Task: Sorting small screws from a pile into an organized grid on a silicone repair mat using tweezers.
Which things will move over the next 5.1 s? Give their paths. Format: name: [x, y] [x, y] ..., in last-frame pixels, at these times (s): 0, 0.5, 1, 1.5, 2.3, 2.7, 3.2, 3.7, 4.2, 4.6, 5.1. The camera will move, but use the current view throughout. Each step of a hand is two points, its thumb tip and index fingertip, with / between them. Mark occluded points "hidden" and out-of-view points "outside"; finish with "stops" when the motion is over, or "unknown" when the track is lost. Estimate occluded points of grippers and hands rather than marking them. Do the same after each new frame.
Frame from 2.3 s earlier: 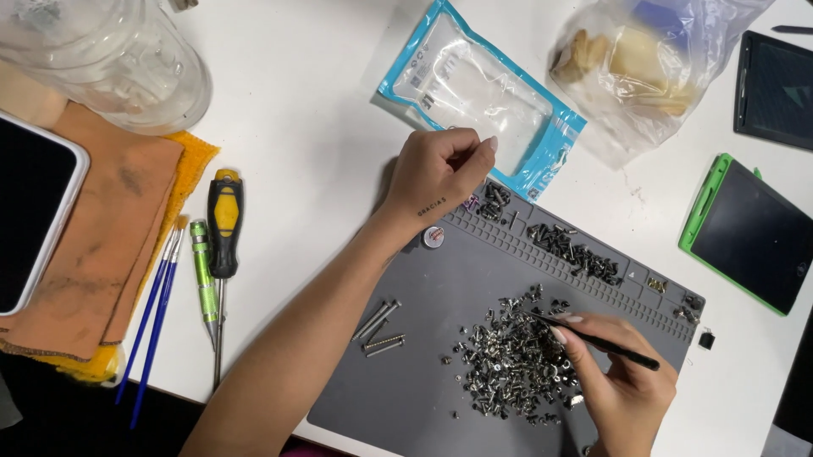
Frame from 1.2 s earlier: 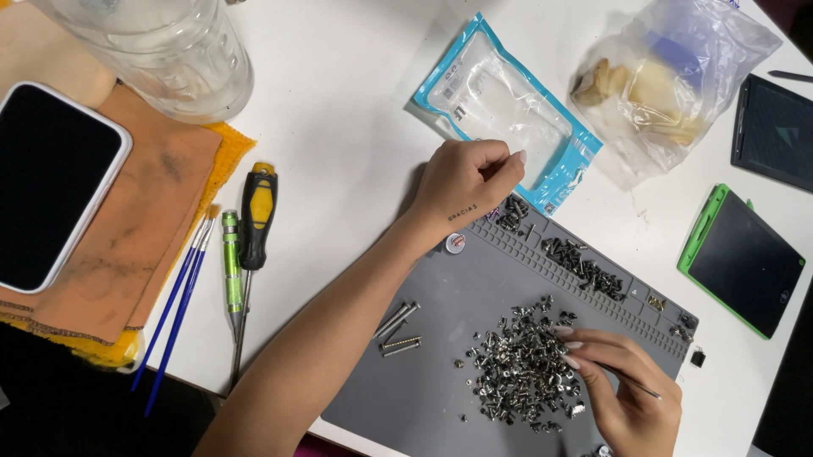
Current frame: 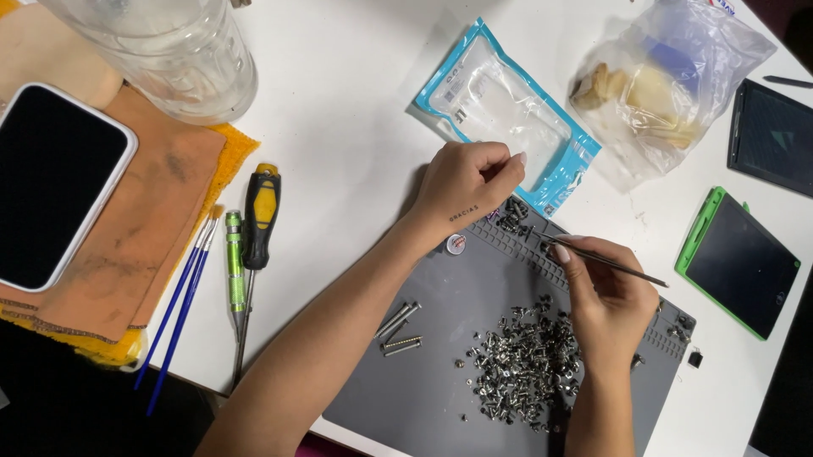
black tweezers: [602, 260] [571, 385] [567, 398] [561, 397] [641, 293] [565, 381] [558, 381] [666, 307] [624, 269] [607, 244] [601, 255]
right hand: [555, 250]/[570, 245] [531, 386]/[528, 374] [534, 386]/[517, 384] [528, 385]/[514, 385] [612, 283]/[622, 279] [522, 380]/[520, 367] [517, 379]/[515, 370] [636, 293]/[638, 292] [586, 255]/[594, 254] [561, 235]/[573, 233] [567, 246]/[580, 243]

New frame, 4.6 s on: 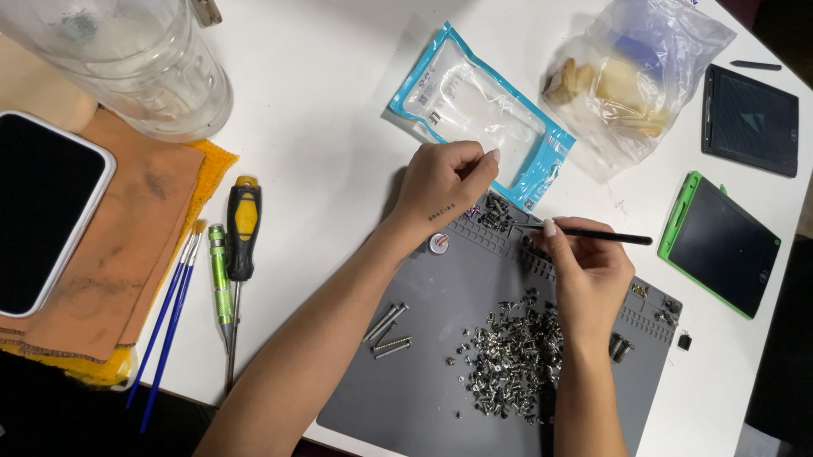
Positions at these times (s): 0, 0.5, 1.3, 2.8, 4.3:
black tweezers: [584, 232] [580, 244] [599, 263] [542, 364] [548, 418]
right hand: [540, 227]/[552, 224] [547, 237]/[559, 233] [564, 253]/[578, 249] [505, 367]/[505, 361] [524, 421]/[518, 423]

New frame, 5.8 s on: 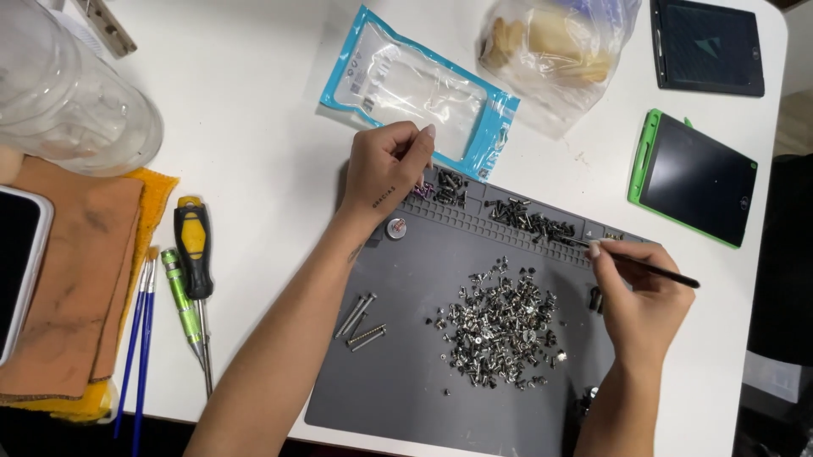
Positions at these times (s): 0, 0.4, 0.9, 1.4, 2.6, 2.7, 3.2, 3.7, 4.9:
black tweezers: [633, 261] [628, 266] [618, 265] [602, 291] [626, 291] [621, 267] [616, 257] [588, 322] [577, 324]
left hand: [433, 131]/[422, 172] [432, 130]/[415, 173] [434, 131]/[424, 174] [435, 129]/[425, 171] [433, 131]/[419, 173] [433, 131]/[418, 173] [431, 130]/[405, 171] [434, 132]/[412, 172] [435, 131]/[423, 171]
right hand: [597, 247]/[605, 248] [591, 249]/[601, 249] [582, 249]/[591, 248] [556, 289]/[563, 284] [573, 280]/[586, 277] [576, 251]/[585, 252] [574, 242]/[587, 242] [542, 326]/[545, 315] [532, 324]/[531, 318]

